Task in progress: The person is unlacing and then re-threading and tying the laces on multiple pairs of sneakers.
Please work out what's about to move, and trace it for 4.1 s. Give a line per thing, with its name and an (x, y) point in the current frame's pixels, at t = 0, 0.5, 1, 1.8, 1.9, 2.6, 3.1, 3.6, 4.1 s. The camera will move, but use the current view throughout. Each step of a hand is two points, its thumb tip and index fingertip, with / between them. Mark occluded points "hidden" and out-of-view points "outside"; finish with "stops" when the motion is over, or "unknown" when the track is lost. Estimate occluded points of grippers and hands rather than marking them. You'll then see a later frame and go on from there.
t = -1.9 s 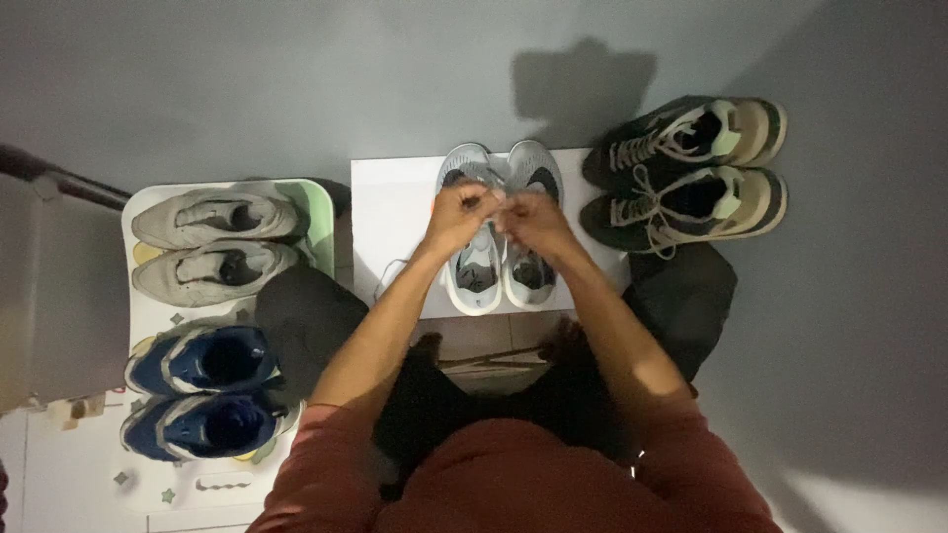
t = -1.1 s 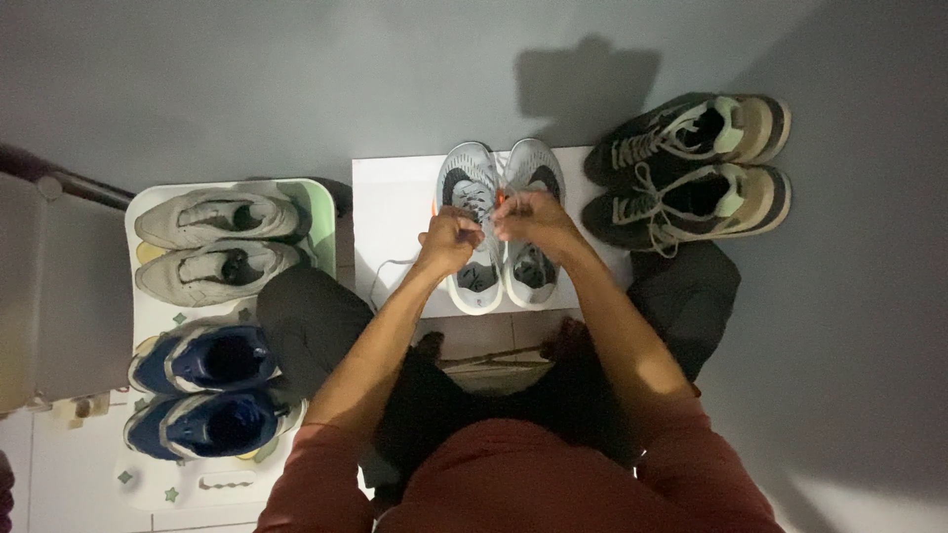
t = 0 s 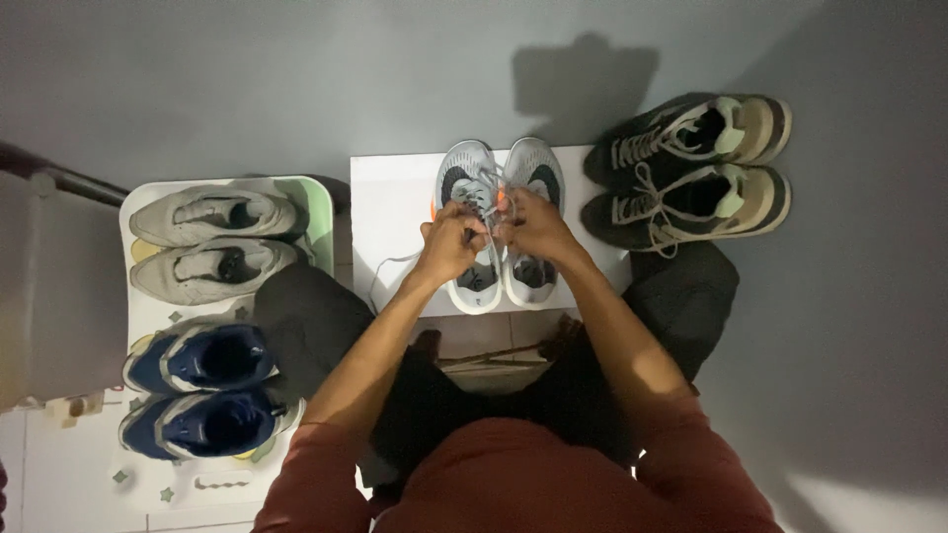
grey shoelace: (486, 216) (480, 218) (478, 218) (479, 222) (479, 222) (482, 227) (480, 221) (450, 228) (468, 229)
left hand: (485, 240)/(487, 236) (463, 231)/(467, 231) (460, 222)/(462, 221) (457, 211)/(458, 206) (452, 211)/(456, 206) (460, 243)/(473, 229) (459, 224)/(472, 215) (444, 238)/(448, 241) (441, 229)/(441, 232)
right hand: (499, 231)/(501, 211) (545, 171)/(553, 156) (539, 185)/(536, 175) (483, 256)/(502, 223) (485, 251)/(502, 221) (509, 212)/(514, 200) (500, 216)/(501, 195) (450, 233)/(457, 223) (486, 190)/(483, 176)

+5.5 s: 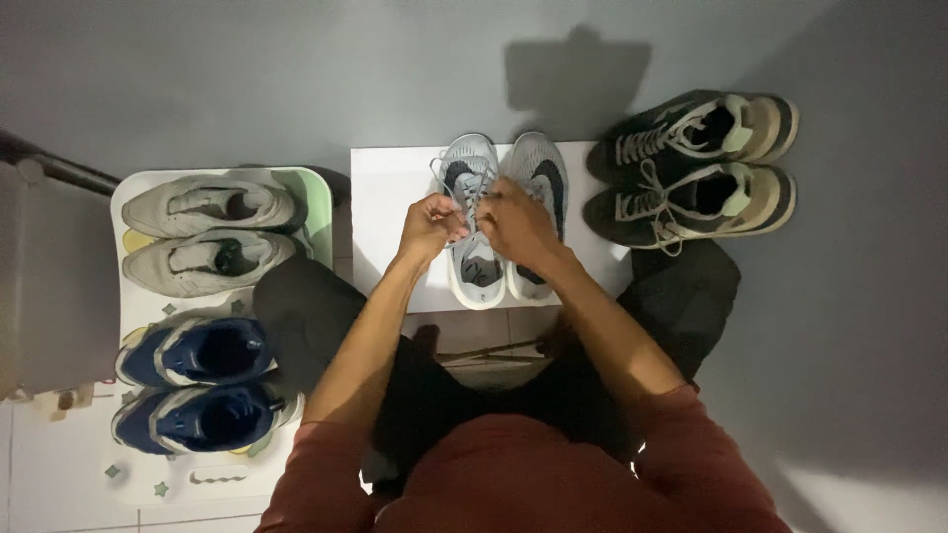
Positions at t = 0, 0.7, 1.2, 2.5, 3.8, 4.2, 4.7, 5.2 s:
left hand: (461, 217)/(461, 211) (467, 230)/(461, 225) (470, 231)/(463, 229) (452, 256)/(462, 242) (449, 243)/(449, 228) (444, 241)/(443, 228) (438, 239)/(450, 237) (454, 240)/(459, 237)
right hand: (477, 220)/(488, 222) (473, 239)/(477, 230) (471, 242)/(477, 231) (470, 221)/(482, 234) (515, 225)/(516, 225) (528, 225)/(534, 226) (514, 211)/(522, 212) (503, 233)/(501, 212)

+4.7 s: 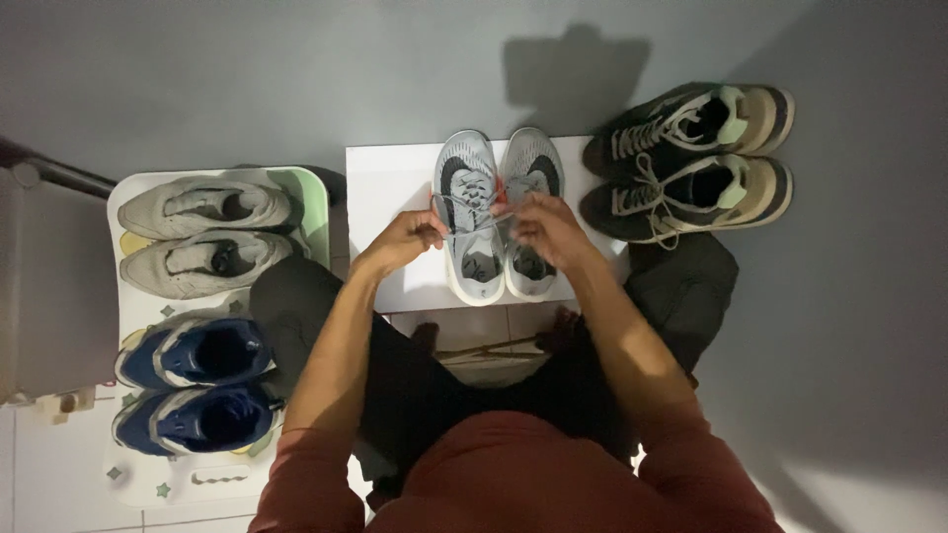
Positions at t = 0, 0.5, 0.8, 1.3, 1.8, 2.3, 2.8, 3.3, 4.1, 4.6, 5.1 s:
left hand: (435, 238)/(447, 235) (451, 239)/(456, 236) (448, 233)/(453, 234) (450, 233)/(454, 234) (451, 237)/(450, 239) (449, 235)/(450, 238) (449, 235)/(447, 240) (445, 239)/(450, 239) (463, 245)/(465, 238) (454, 242)/(457, 235) (455, 240)/(456, 235)
right hand: (510, 209)/(518, 210) (499, 231)/(497, 209) (498, 224)/(502, 215) (503, 226)/(512, 224) (513, 224)/(518, 225) (519, 219)/(524, 221) (525, 219)/(534, 218) (521, 217)/(524, 213) (499, 230)/(504, 225) (511, 224)/(516, 227) (516, 231)/(519, 228)

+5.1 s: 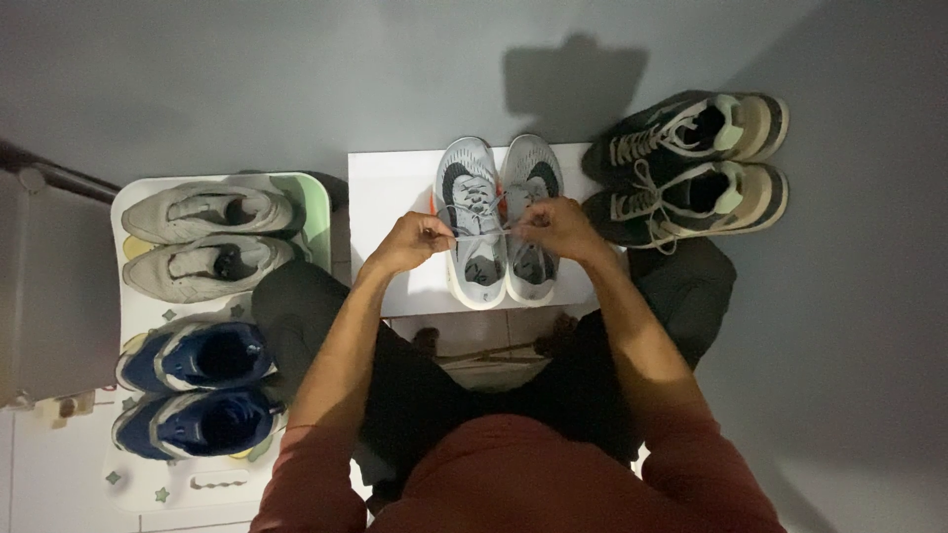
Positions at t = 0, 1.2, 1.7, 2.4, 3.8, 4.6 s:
left hand: (455, 244)/(456, 238) (447, 239)/(445, 235) (446, 240)/(444, 236) (447, 237)/(443, 234) (468, 258)/(462, 255) (450, 244)/(447, 243)

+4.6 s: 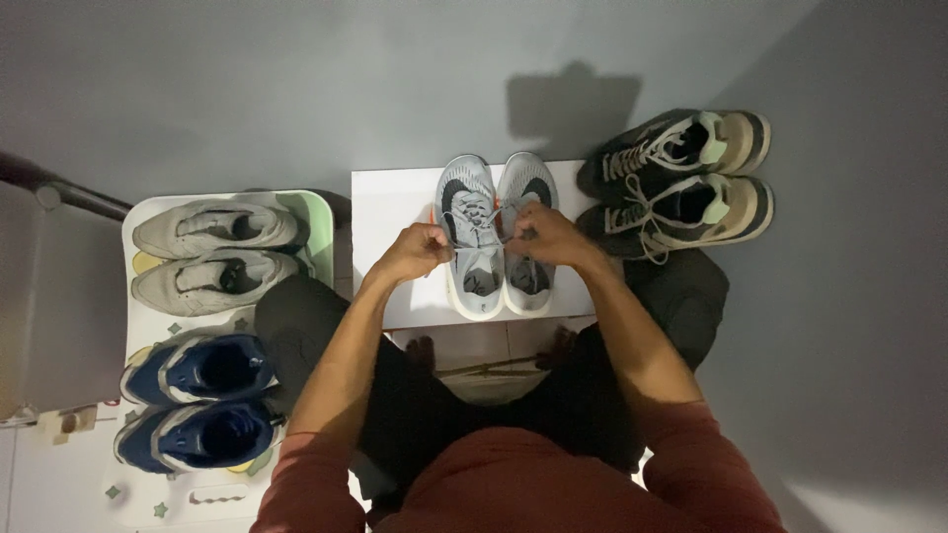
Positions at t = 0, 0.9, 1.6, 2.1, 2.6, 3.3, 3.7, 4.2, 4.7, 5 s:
left hand: (450, 257)/(447, 256) (447, 252)/(455, 248) (461, 252)/(466, 251) (457, 252)/(462, 252) (455, 252)/(465, 250) (455, 250)/(461, 248) (453, 249)/(458, 246) (448, 248)/(453, 245) stops
right hand: (506, 244)/(520, 245) (505, 243)/(510, 242) (499, 243)/(499, 248) (504, 244)/(504, 247) (511, 246)/(508, 249) (503, 239)/(514, 246) (510, 242)/(514, 247) (515, 243)/(519, 246) stops

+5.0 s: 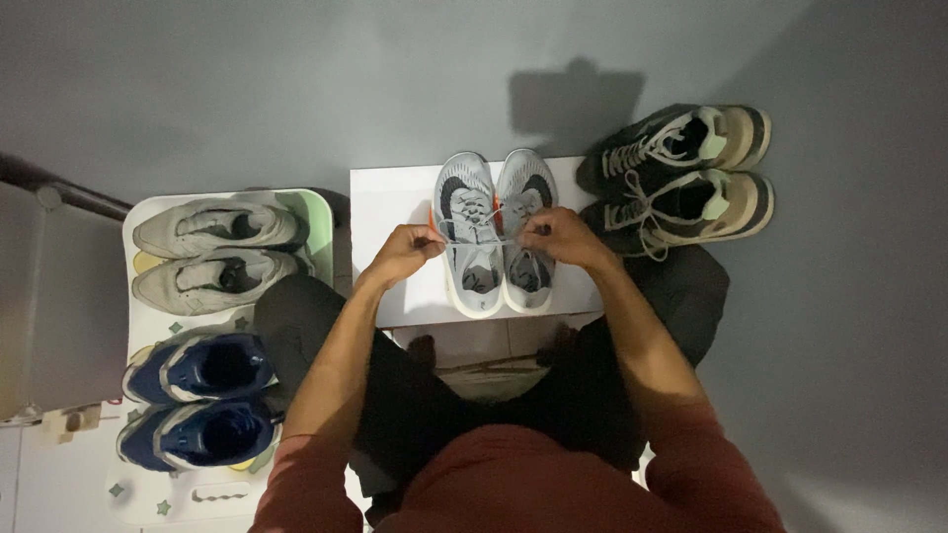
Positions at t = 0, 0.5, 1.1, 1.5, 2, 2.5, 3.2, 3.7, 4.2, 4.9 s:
left hand: (445, 247)/(448, 242) (444, 246)/(446, 243) (439, 247)/(443, 243) (435, 246)/(440, 241) (467, 248)/(462, 246) (466, 250)/(461, 251) (452, 247)/(454, 244) stops
right hand: (517, 239)/(524, 243) (521, 237)/(526, 241) (526, 235)/(530, 242) (528, 237)/(535, 243) (511, 240)/(514, 236) (496, 245)/(500, 244) (509, 243)/(512, 245) (507, 242)/(508, 242) (512, 242)/(516, 247) (511, 239)/(519, 245)

